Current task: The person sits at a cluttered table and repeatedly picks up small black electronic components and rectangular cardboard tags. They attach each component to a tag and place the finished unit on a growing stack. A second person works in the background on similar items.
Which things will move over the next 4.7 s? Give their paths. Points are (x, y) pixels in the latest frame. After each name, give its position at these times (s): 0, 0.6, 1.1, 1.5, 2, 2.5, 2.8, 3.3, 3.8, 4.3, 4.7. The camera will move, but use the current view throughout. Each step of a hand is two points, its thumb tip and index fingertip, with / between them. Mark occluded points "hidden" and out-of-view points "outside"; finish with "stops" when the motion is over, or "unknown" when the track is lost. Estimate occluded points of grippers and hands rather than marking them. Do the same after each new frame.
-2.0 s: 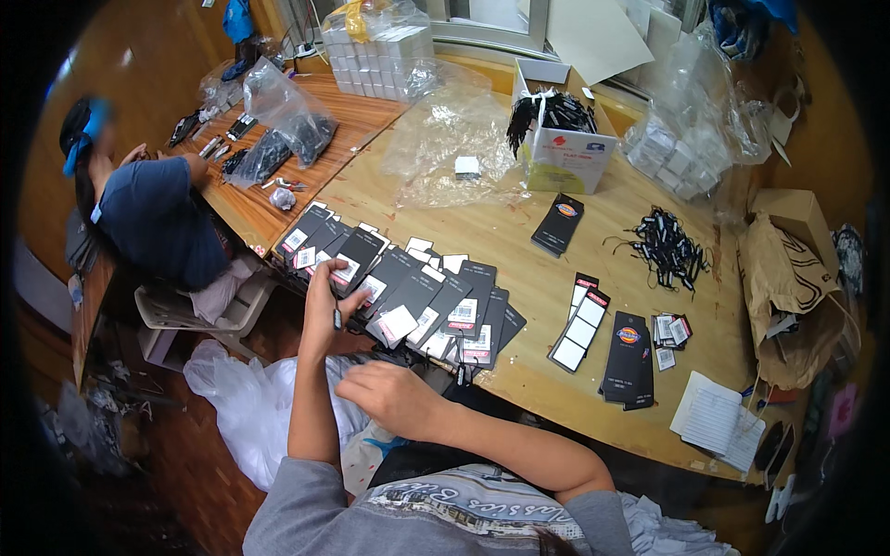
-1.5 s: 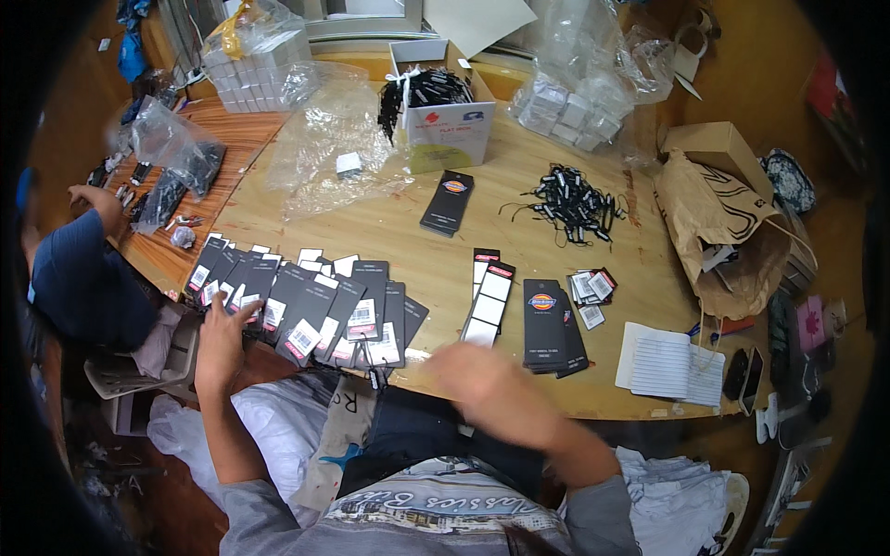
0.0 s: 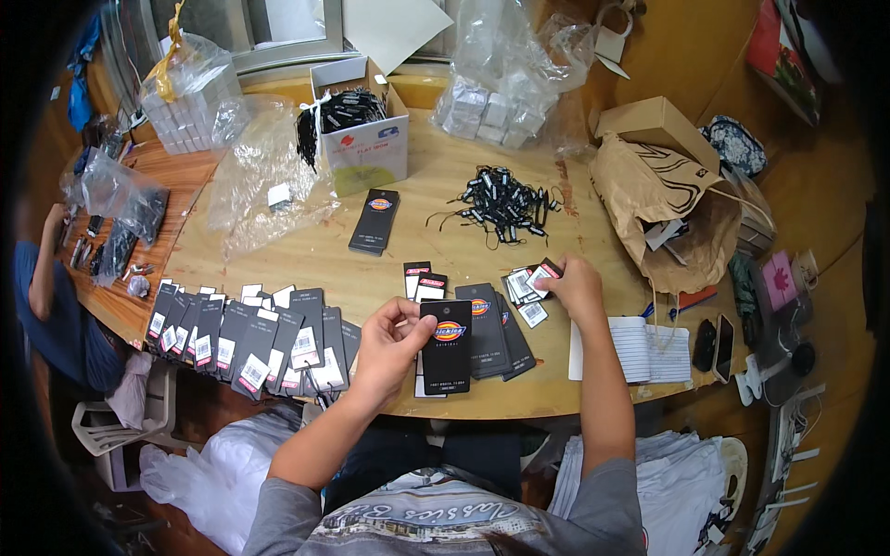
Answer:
black Dickies hang tag: (446, 347) (437, 349) (405, 351) (424, 356) (398, 359) (389, 349) (401, 370) (387, 396) (358, 384) (384, 378) (390, 342)
small barcode tag with red header: (545, 275) (439, 326) (406, 332) (432, 339) (403, 346) (387, 325) (408, 346) (400, 373) (363, 358) (389, 354) (377, 318)
black string seal fastener: hidden (476, 212) (501, 148) (431, 292) (501, 270) (367, 286) (366, 294) (422, 310) (472, 323) (457, 312) (451, 326)
left hand: (433, 318)/(425, 316) (426, 325)/(414, 318) (394, 324)/(391, 308) (415, 327)/(417, 308) (393, 336)/(387, 322) (380, 317)/(367, 314) (394, 328)/(386, 322) (387, 352)/(379, 344) (354, 343)/(348, 332) (375, 339)/(370, 331) (366, 311)/(371, 297)
right hand: (546, 277)/(560, 271) (474, 224)/(478, 221) (501, 154)/(500, 150) (445, 291)/(444, 279) (520, 270)/(517, 262) (491, 298)/(495, 291) (432, 308)/(411, 275) (417, 346)/(395, 314) (499, 328)/(492, 319) (605, 285)/(596, 278) (502, 312)/(499, 299)

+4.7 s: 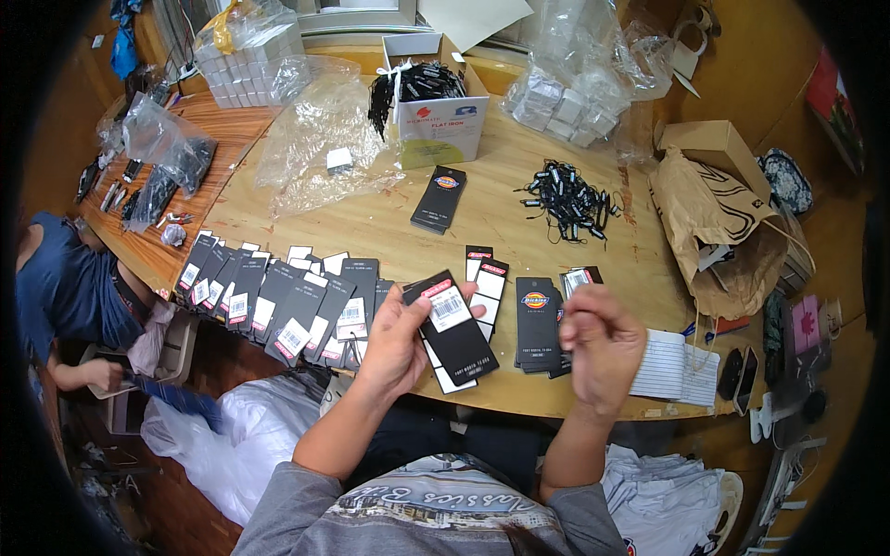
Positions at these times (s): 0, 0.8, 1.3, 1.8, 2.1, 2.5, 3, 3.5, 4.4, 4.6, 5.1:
black Dickies hang tag: (452, 331) (454, 329) (462, 325) (480, 325) (497, 324) (466, 309) (476, 311) (483, 326) (499, 327) (510, 329) (488, 340)
small barcode tag with red header: (445, 304) (468, 325) (478, 320) (480, 314) (482, 311) (483, 306) (496, 314) (494, 327) (502, 336) (505, 339) (491, 343)
black string seal fastener: (515, 323) (499, 351) (504, 360) (502, 360) (507, 363) (514, 366) (529, 360) (539, 350) (540, 360) (541, 361) (532, 365)
left hand: (431, 295)/(435, 282) (465, 331)/(462, 309) (469, 330)/(461, 308) (473, 340)/(476, 319) (474, 348)/(489, 327) (466, 329)/(487, 307) (476, 332)/(490, 316) (482, 335)/(476, 298) (477, 341)/(486, 313) (476, 350)/(493, 320) (460, 335)/(469, 324)
right hand: (576, 316)/(575, 302) (495, 321)/(500, 316) (503, 327)/(514, 322) (502, 328)/(513, 326) (505, 333)/(514, 329) (510, 331)/(515, 323) (505, 339)/(512, 330) (511, 331)/(522, 330) (513, 336)/(526, 332) (515, 337)/(528, 333) (500, 345)/(516, 343)

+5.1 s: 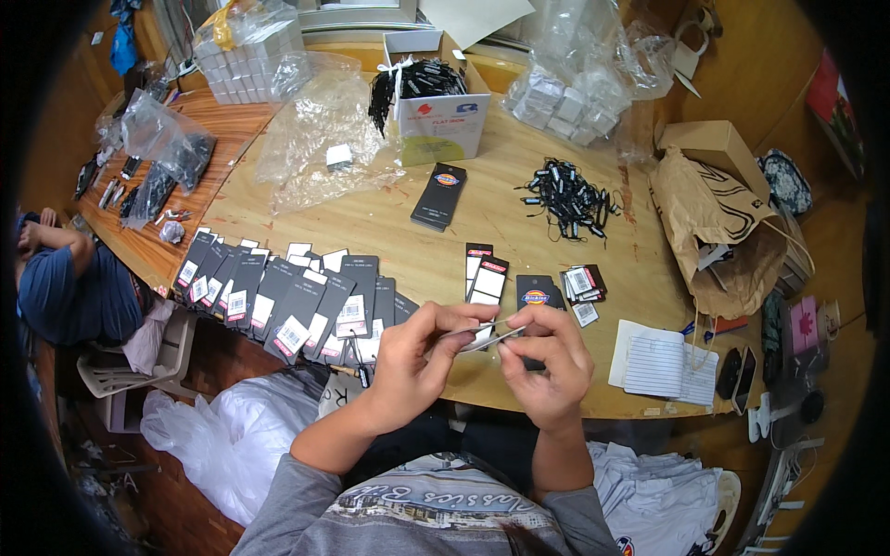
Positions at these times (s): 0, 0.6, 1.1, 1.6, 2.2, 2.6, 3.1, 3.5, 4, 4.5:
black Dickies hang tag: (489, 338) (503, 341) (490, 344) (475, 374) (470, 380) (495, 347) (434, 349) (442, 363) (502, 353) (441, 352)
black string seal fastener: (533, 363) (528, 367) (522, 366) (508, 348) (511, 363) (557, 360) (539, 337) (478, 351) (534, 344) (534, 340)
left hand: (461, 333)/(470, 322) (463, 349)/(492, 330) (462, 352)/(496, 329) (494, 358)/(495, 338) (492, 344)/(489, 342) (427, 315)/(431, 312) (425, 316)/(423, 305) (437, 324)/(441, 305) (426, 317)/(432, 300) (490, 348)/(486, 310)
right hand: (501, 343)/(517, 341) (505, 347)/(522, 345) (501, 345)/(514, 342) (500, 349)/(516, 341) (504, 349)/(516, 325) (530, 351)/(529, 339) (538, 333)/(538, 321) (463, 368)/(468, 347) (516, 344)/(515, 328) (538, 344)/(534, 327)

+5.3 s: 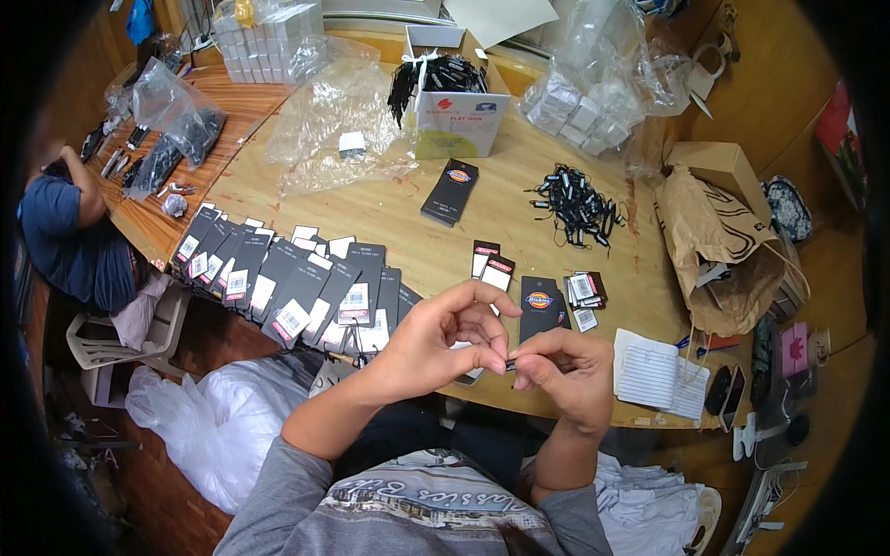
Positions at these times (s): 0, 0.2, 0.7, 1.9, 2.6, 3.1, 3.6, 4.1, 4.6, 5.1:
black Dickies hang tag: (467, 364) (461, 350) (443, 356) hidden hidden (433, 408) hidden hidden hidden hidden
black string seal fastener: (512, 364) (507, 376) (517, 355) (512, 352) (513, 351) (510, 355) (515, 358) (508, 357) (509, 351) (517, 347)
left hand: (508, 373)/(509, 311) (506, 370)/(509, 314) (493, 359)/(491, 355) (490, 352)/(490, 343) (483, 355)/(482, 345) (495, 357)/(489, 350) (498, 363)/(498, 348) (497, 363)/(495, 359) (499, 358)/(488, 355) (499, 354)/(492, 347)
right hand: (520, 361)/(517, 357) (518, 368)/(515, 365) (531, 347)/(524, 345) (527, 344)/(518, 337) (527, 345)/(519, 338) (523, 348)/(517, 343) (529, 346)/(517, 347) (522, 351)/(516, 346) (515, 350)/(519, 343) (533, 340)/(525, 336)

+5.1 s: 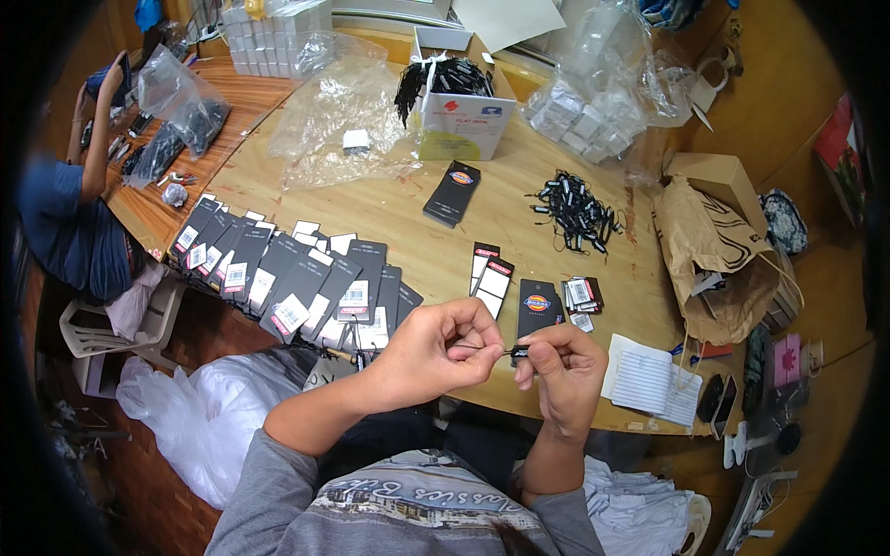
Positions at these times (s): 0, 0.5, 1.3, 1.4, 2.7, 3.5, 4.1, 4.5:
black string seal fastener: (519, 352) (553, 346) (541, 350) (542, 350) (535, 353) stops
left hand: (501, 357)/(494, 351) (479, 346)/(475, 342) (517, 348)/(515, 345) (519, 350)/(516, 346) (522, 357)/(516, 354) (531, 357)/(525, 355) (530, 362)/(528, 354) (522, 358)/(522, 352)
right hand: (534, 345)/(527, 341) (566, 339)/(558, 338) (566, 331)/(538, 350) (566, 332)/(538, 351) (547, 349)/(544, 341) (532, 356)/(545, 341) (532, 353)/(544, 343) (529, 360)/(534, 345)

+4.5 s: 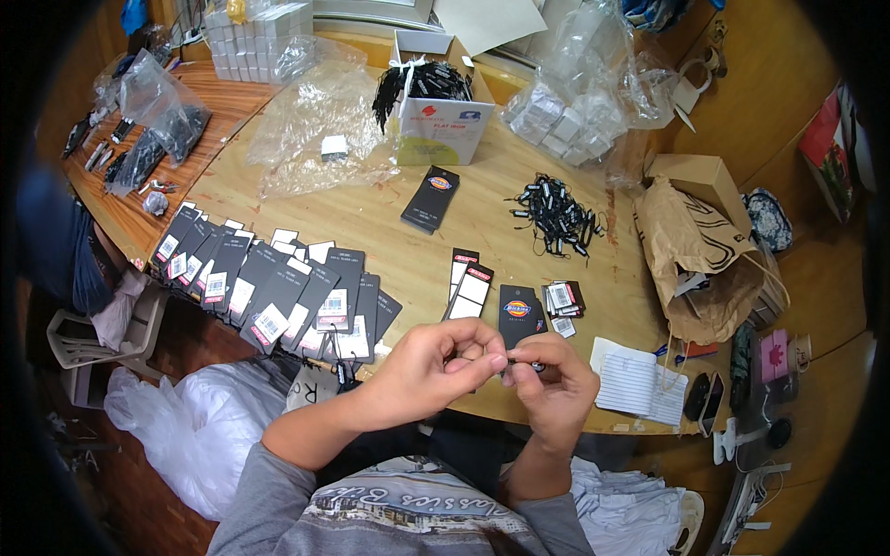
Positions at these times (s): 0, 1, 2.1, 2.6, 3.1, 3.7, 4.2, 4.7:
black Dickies hang tag: hidden (458, 396) (475, 373) (489, 372) hidden hidden hidden hidden
black string seal fastener: (509, 361) (522, 376) (519, 355) (521, 350) (518, 352) (522, 349) (523, 363) (517, 377)
left hand: (501, 366)/(501, 360) (497, 367)/(494, 370) (495, 331)/(489, 335) (499, 333)/(498, 335) (499, 341)/(496, 341) (507, 351)/(501, 349) (507, 366)/(501, 362) (514, 380)/(504, 359)
right hand: (509, 368)/(514, 353) (487, 383)/(505, 368) (512, 365)/(535, 354) (509, 361)/(539, 356) (535, 355)/(539, 346) (539, 350)/(546, 346) (536, 358)/(542, 354) (526, 371)/(533, 366)

